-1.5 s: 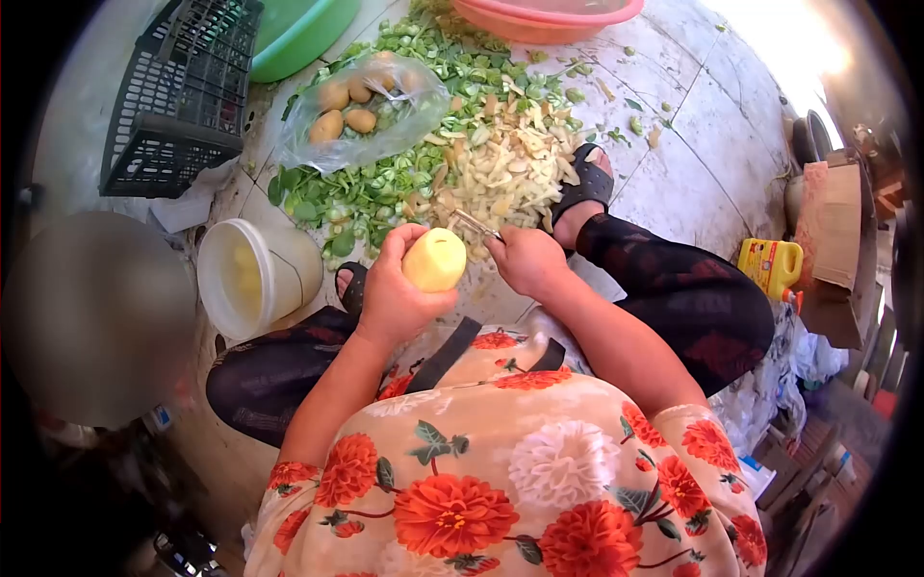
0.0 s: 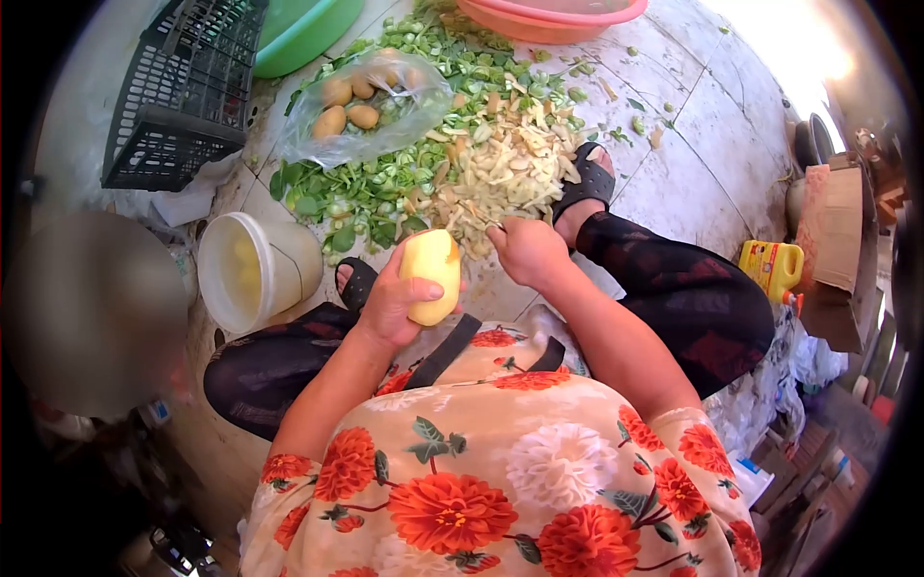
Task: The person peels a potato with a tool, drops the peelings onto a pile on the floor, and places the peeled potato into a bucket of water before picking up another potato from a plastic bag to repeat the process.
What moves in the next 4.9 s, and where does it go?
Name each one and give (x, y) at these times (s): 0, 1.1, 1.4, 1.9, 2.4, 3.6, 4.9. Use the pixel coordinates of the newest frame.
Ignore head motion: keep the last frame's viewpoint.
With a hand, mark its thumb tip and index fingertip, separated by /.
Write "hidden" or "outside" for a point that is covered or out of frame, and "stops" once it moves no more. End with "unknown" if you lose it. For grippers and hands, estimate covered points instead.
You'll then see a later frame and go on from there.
peeled yellow potato: (430, 274) (433, 269) (418, 256) (418, 250) (428, 268) (409, 260) (142, 346)
metal vegetable peeler: (478, 224) (479, 213) (440, 239) (449, 228) (484, 215) hidden (420, 192)
left hand: (437, 287)/(441, 238) (425, 265)/(439, 227) (416, 249)/(425, 220) (397, 240)/(421, 212) (441, 282)/(439, 236) (419, 295)/(413, 209) (131, 343)/(134, 340)
right hand: (487, 230)/(506, 241) (487, 225)/(505, 240) (459, 258)/(480, 263) (462, 252)/(475, 259) (494, 231)/(510, 241) (479, 231)/(484, 232) (430, 202)/(441, 199)

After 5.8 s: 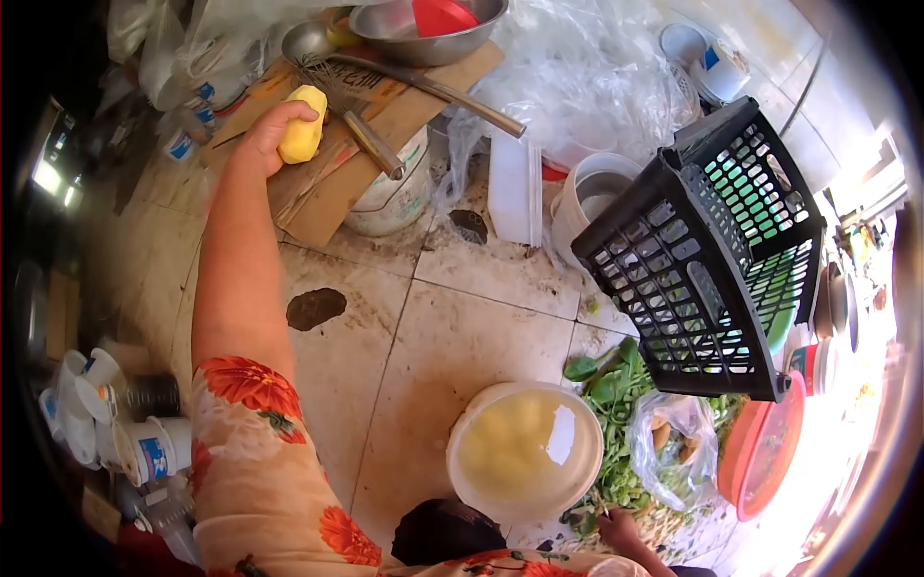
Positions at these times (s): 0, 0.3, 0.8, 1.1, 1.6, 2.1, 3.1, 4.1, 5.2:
peeled yellow potato: (302, 124) (301, 133) (294, 182) (546, 505) outside outside outside outside outside
curved knife with wooden handle: (240, 136) (280, 180) (436, 327) (565, 428) outside outside outside outside outside
left hand: (313, 108)/(319, 106) (314, 127)/(316, 118) (312, 192)/(302, 131) (546, 542)/(565, 433) outside outside outside outside outside
right hand: (599, 518)/(601, 526) (594, 514)/(596, 520) (597, 510)/(600, 513) (621, 518)/(623, 519) (676, 551)/(656, 545) outside outside outside outside

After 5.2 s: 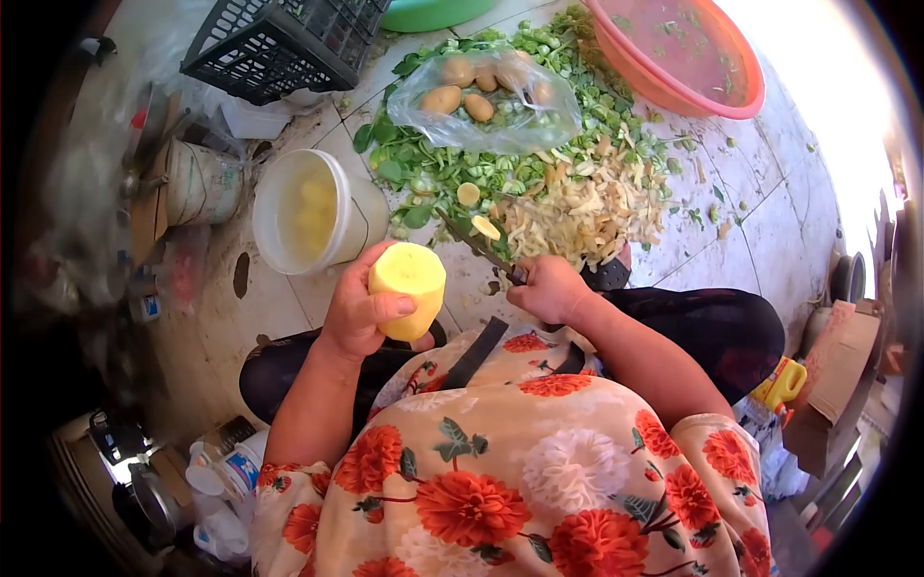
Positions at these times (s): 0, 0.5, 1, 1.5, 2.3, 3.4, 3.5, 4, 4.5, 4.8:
peeled yellow potato: (407, 288) (432, 277) (405, 274) (431, 275) (411, 269) (430, 266) (431, 266) (406, 272) (427, 276) (433, 275)
curved knife with wooden handle: (488, 254) (435, 291) (486, 263) (434, 303) (459, 258) (436, 306) (437, 306) (471, 251) (425, 319) (434, 303)
left hand: (404, 302)/(419, 258) (449, 304)/(443, 257) (415, 298)/(425, 252) (444, 300)/(436, 252) (425, 293)/(426, 249) (443, 303)/(436, 247) (444, 303)/(438, 249) (424, 311)/(417, 247) (445, 320)/(427, 250) (447, 313)/(437, 260)
right hand: (512, 292)/(517, 289) (481, 315)/(492, 301) (520, 297)/(527, 301) (482, 320)/(494, 308) (498, 297)/(504, 286) (484, 315)/(496, 304) (487, 315)/(497, 302) (504, 285)/(510, 285) (477, 330)/(485, 312) (485, 316)/(498, 308)

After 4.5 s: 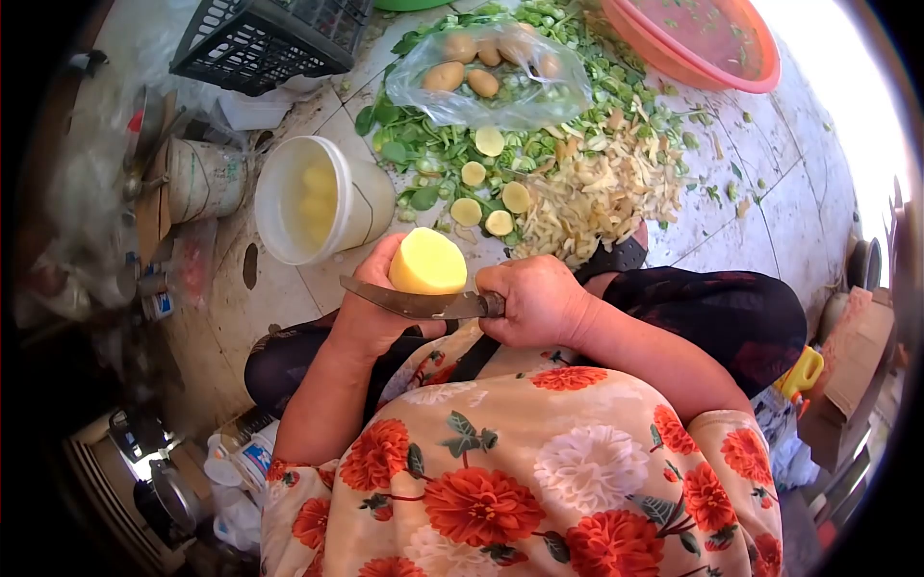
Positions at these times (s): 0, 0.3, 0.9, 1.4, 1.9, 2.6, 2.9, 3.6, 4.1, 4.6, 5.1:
peeled yellow potato: (427, 265) (433, 265) (405, 264) (295, 214) hidden hidden hidden hidden hidden hidden hidden
metal vegetable peeler: hidden hidden hidden hidden hidden (531, 182) (525, 174) (434, 76) (427, 78) (476, 63) (530, 214)
curved knife with wooden handle: (433, 306) (442, 289) (476, 229) (474, 238) (503, 229) (616, 163) stops
large brown potato: (443, 76) (443, 76) (443, 76) (443, 76) (443, 76) (443, 76) (443, 76) (443, 76) (438, 83) (457, 126) (483, 237)
left hand: (448, 312)/(427, 237) (450, 305)/(438, 247) (426, 301)/(410, 236) (284, 232)/(271, 202) (365, 245)/(357, 179) (387, 255)/(399, 200) (382, 250)/(390, 195) (366, 220)/(381, 184) (359, 208)/(368, 173) (437, 178)/(392, 101) (474, 252)/(478, 190)
right hand: (483, 321)/(493, 301) (492, 305)/(506, 296) (509, 268)/(514, 267) (518, 273)/(523, 266) (530, 262)/(538, 251) (556, 191)/(551, 173) (541, 185)/(539, 175) (453, 76)/(437, 64) (446, 88)/(437, 69) (464, 110)/(469, 121) (547, 254)/(549, 257)

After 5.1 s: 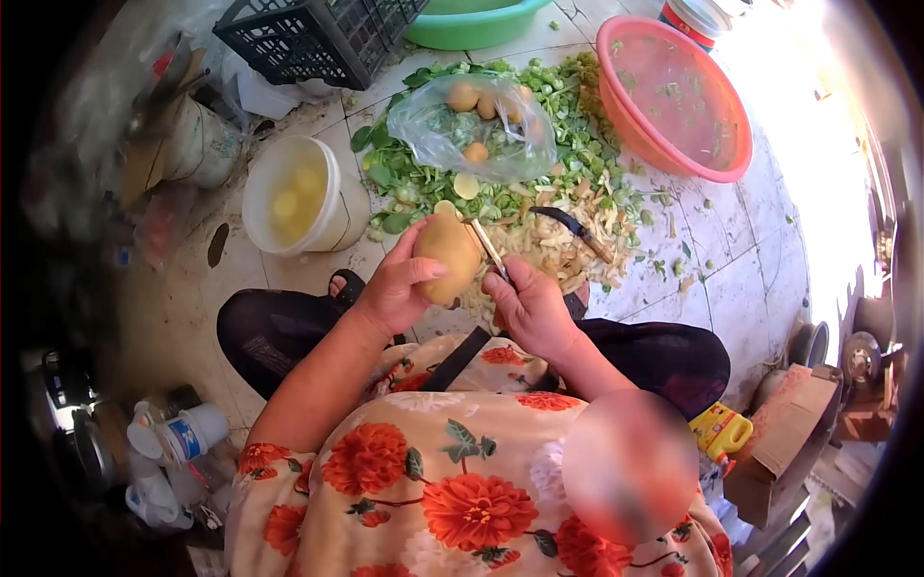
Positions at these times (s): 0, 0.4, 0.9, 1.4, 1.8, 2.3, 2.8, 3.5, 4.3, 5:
metal vegetable peeler: (488, 248) (456, 270) (484, 273) (486, 275) (454, 268) (440, 278) (447, 272) (471, 255) (470, 263) (463, 259)
large brown potato: (446, 258) (446, 264) (435, 307) (438, 302) (431, 293) (428, 290) (434, 286) (429, 282) stops
left hand: (438, 265)/(451, 221) (451, 283)/(450, 239) (435, 335)/(438, 274) (435, 323)/(439, 268) (437, 316)/(431, 263) (438, 314)/(427, 267) (442, 314)/(431, 262) (434, 308)/(431, 254) (423, 297)/(439, 261) (427, 298)/(433, 253)
right hand: (495, 282)/(496, 286) (479, 291)/(493, 296) (490, 280)/(499, 292) (489, 280)/(502, 292) (469, 286)/(483, 297) (460, 294)/(475, 302) (464, 288)/(478, 303) (482, 269)/(494, 284) stops

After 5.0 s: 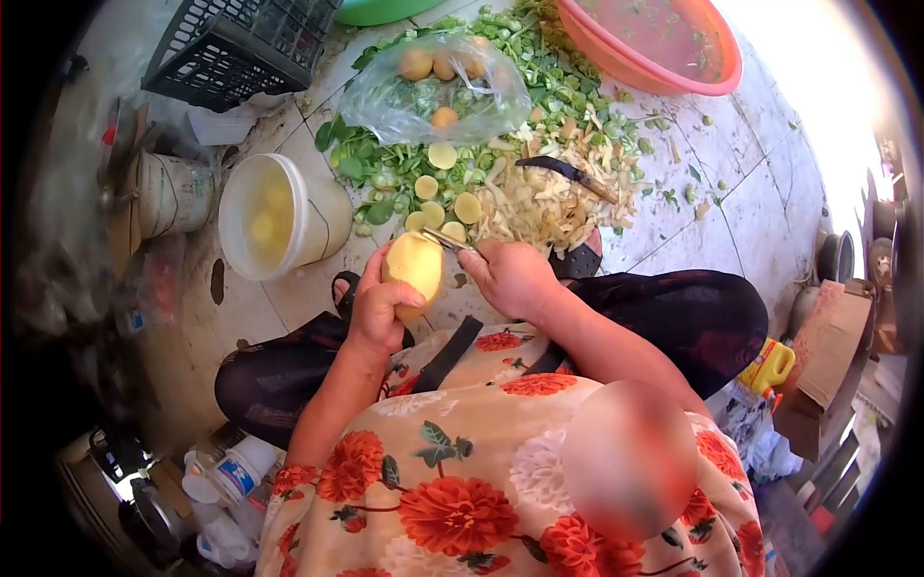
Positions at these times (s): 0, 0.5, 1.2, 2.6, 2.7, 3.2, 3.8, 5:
metal vegetable peeler: (446, 241) (453, 222) (439, 229) (460, 231) (456, 218) (455, 217) (433, 241) (422, 265)
left hand: (413, 296)/(412, 242) (407, 292)/(412, 236) (420, 275)/(409, 224) (423, 298)/(433, 247) (412, 287)/(425, 239) (415, 293)/(427, 240) (408, 276)/(418, 236) (431, 291)/(417, 243)
right hand: (468, 252)/(487, 266) (468, 242)/(486, 256) (460, 248)/(478, 261) (476, 243)/(495, 259) (474, 235)/(492, 253) (472, 236)/(487, 251) (458, 258)/(474, 272) (446, 279)/(468, 285)

